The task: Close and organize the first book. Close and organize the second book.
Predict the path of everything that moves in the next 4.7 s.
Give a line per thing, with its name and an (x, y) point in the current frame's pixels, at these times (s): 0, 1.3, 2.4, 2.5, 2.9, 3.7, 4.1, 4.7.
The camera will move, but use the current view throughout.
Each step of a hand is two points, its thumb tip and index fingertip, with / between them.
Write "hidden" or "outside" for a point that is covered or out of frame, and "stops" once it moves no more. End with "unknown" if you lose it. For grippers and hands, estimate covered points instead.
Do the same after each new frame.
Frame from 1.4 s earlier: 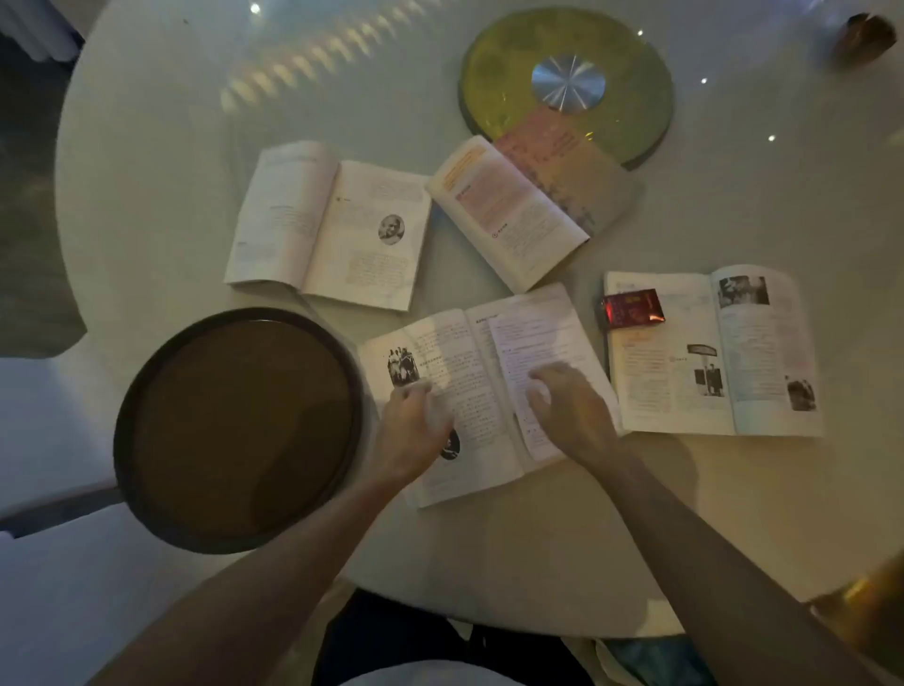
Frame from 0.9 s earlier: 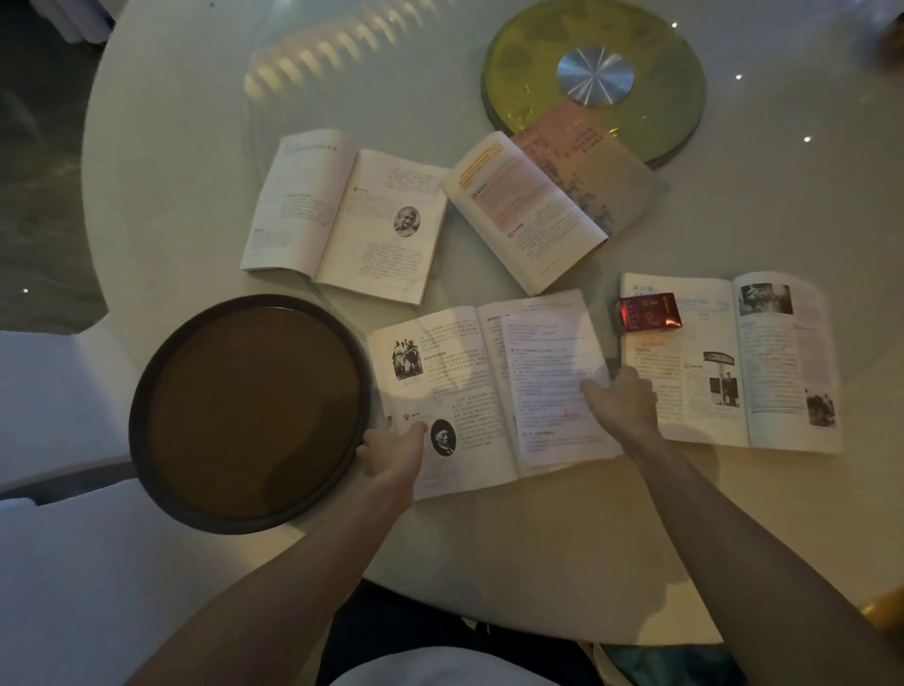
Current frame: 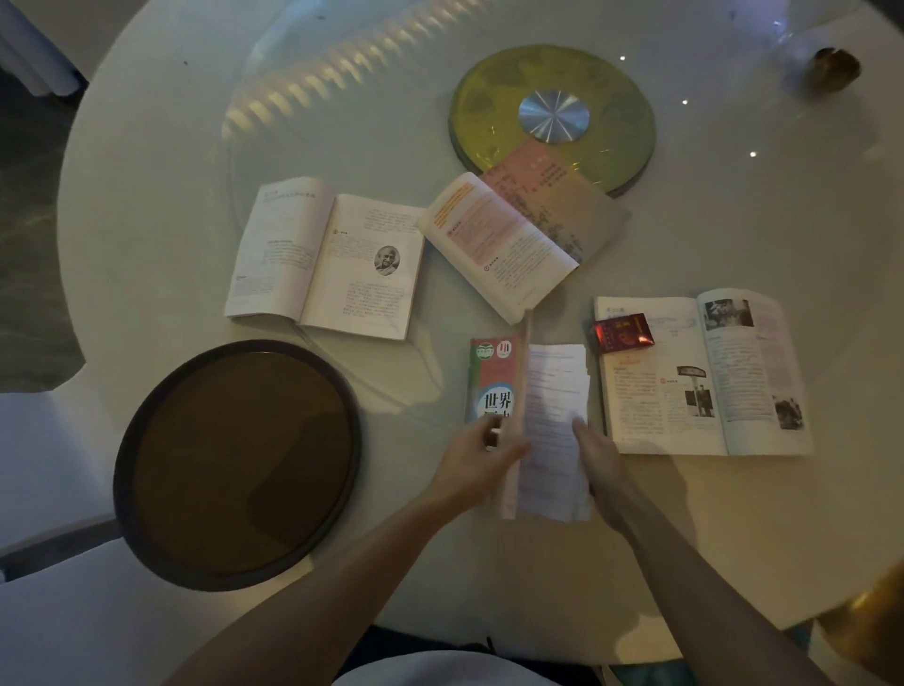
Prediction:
World History textbook with green illustrated cover: (530, 424) (497, 429) (479, 399) (479, 399) (479, 399) (479, 399) (479, 399) hidden
World History book with tan and pink cover: (322, 260) (322, 260) (314, 256) (316, 258) (330, 258) (353, 298) (421, 317) (491, 413)
left hand: (525, 439)/(517, 434) (454, 436)/(450, 435) (240, 276)/(204, 281) (242, 277)/(213, 287) (282, 268)/(284, 270) (306, 306)/(323, 294) (369, 337)/(397, 311) (440, 424)/(441, 416)
right hand: (572, 417)/(550, 425) (536, 449)/(523, 456) (395, 302)/(396, 307) (394, 301)/(397, 306) (386, 309)/(384, 307) (394, 319)/(395, 329) (471, 347)/(461, 349) (537, 434)/(535, 433)

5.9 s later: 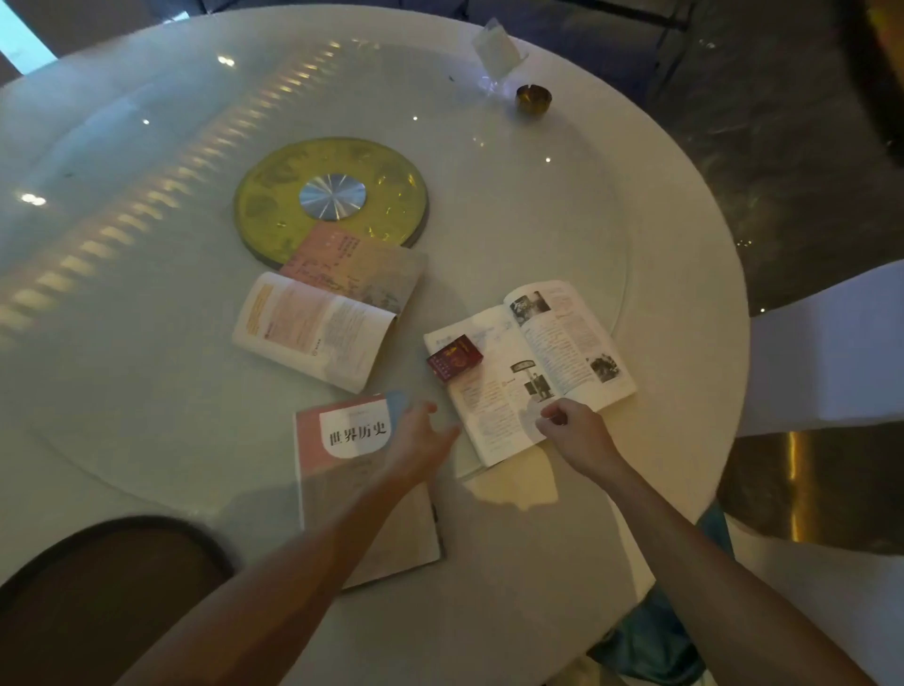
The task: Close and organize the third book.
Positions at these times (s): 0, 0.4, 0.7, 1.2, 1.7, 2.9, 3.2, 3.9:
Chinese History textbook with golden relief cover: (528, 368) (528, 368) (528, 368) (528, 371) (539, 377) (530, 367) (530, 358) (404, 385)
small shiny red matchbox: (455, 358) (460, 357) (425, 348) (415, 360) stops
left hand: (459, 423)/(438, 403) (471, 385)/(450, 349) (439, 365)/(405, 355) (493, 405)/(453, 409) (502, 415)/(484, 424) (534, 387)/(523, 407) (523, 386)/(496, 348) (392, 361)/(404, 351)
right hand: (543, 419)/(545, 418) (608, 388)/(608, 385) (608, 380)/(622, 371) (603, 373)/(619, 368) (609, 385)/(616, 378) (585, 422)/(568, 409) (579, 367)/(554, 352) (440, 358)/(423, 308)

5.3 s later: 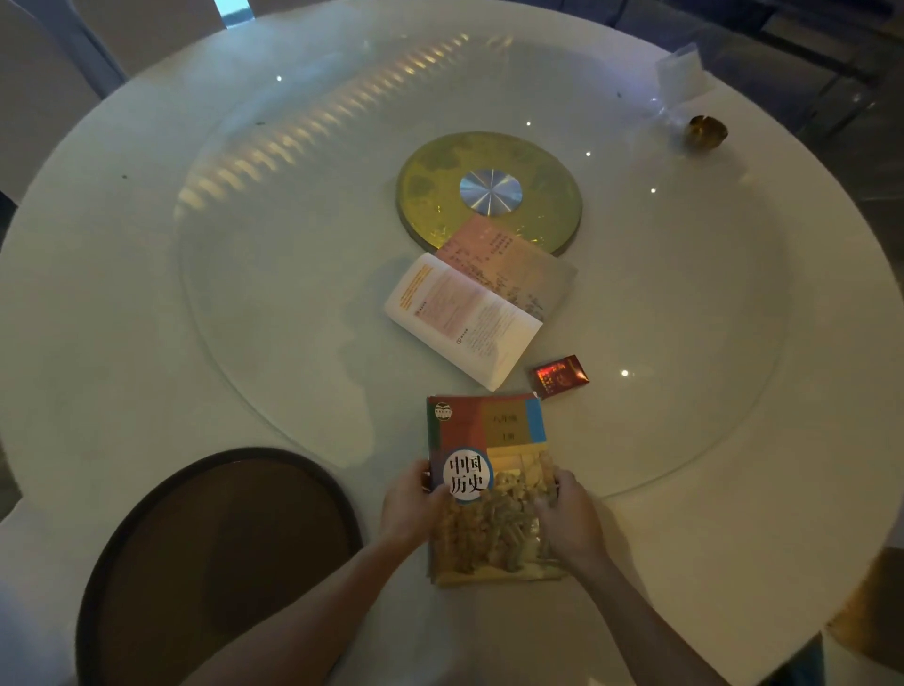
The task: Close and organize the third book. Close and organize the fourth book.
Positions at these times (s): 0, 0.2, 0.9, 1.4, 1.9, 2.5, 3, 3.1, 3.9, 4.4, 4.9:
Chinese History textbook with golden relief cover: (494, 488) (491, 490) (484, 494) (485, 518) (485, 518) (485, 518) (485, 518) (485, 518) (485, 518) (485, 518) hidden
Chinese History textbook with horse chariot cover: (482, 300) (482, 300) (482, 300) (485, 295) (462, 305) (458, 302) (452, 304) (451, 300) (470, 287) (495, 416) (486, 475)
left hand: (454, 482)/(444, 466) (448, 483)/(436, 466) (441, 442)/(423, 424) (414, 295)/(372, 272) (370, 296)/(374, 302) (414, 306)/(410, 323) (429, 306)/(426, 313) (424, 301)/(418, 304) (436, 267)/(437, 267) (442, 396)/(440, 393) (435, 471)/(424, 459)
right hand: (536, 497)/(541, 471) (538, 500)/(551, 476) (543, 455)/(541, 468) (511, 342)/(509, 344) (505, 349)/(507, 343) (522, 322)/(515, 325) (514, 303)/(521, 304) (509, 314)/(513, 320) (507, 300)/(497, 314) (538, 419)/(533, 414) (538, 485)/(542, 485)

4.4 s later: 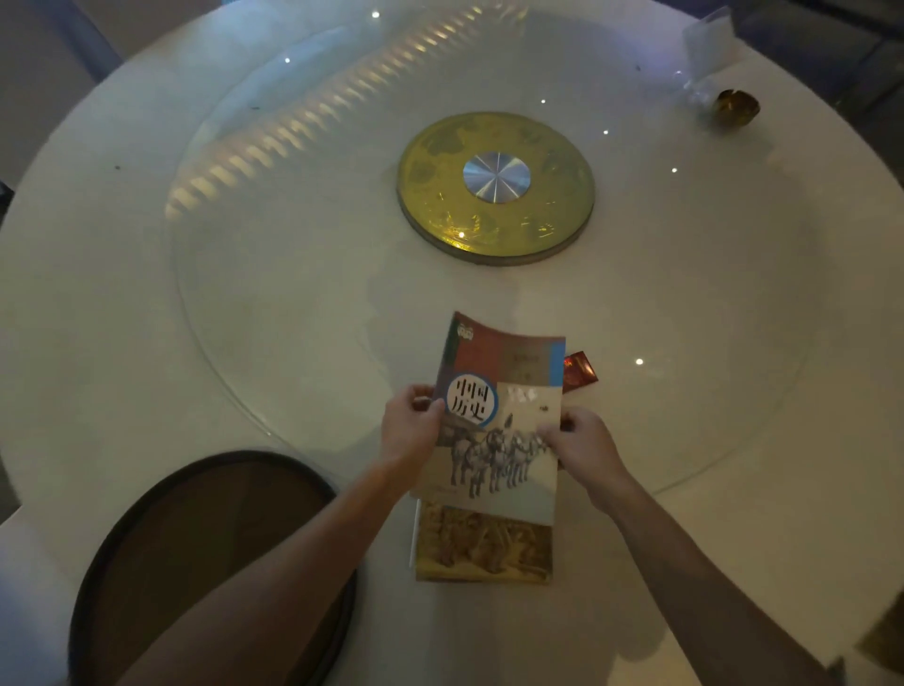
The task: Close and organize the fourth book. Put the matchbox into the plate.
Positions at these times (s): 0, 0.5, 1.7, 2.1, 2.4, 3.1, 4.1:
Chinese History textbook with horse chariot cover: (496, 420) (487, 482) (478, 401) (486, 400) stops
small shiny red matchbox: (576, 371) (576, 371) (576, 371) (576, 371) (576, 371) (582, 369) (303, 459)
left hand: (439, 399)/(437, 396) (432, 477)/(421, 463) (428, 398)/(425, 405) (431, 406)/(434, 413) (437, 406)/(428, 407) (563, 379)/(562, 358) (305, 495)/(275, 462)
right hand: (541, 425)/(536, 419) (540, 494)/(545, 492) (537, 404)/(533, 421) (543, 401)/(540, 419) (544, 400)/(540, 421) (600, 389)/(599, 359) (310, 449)/(316, 439)

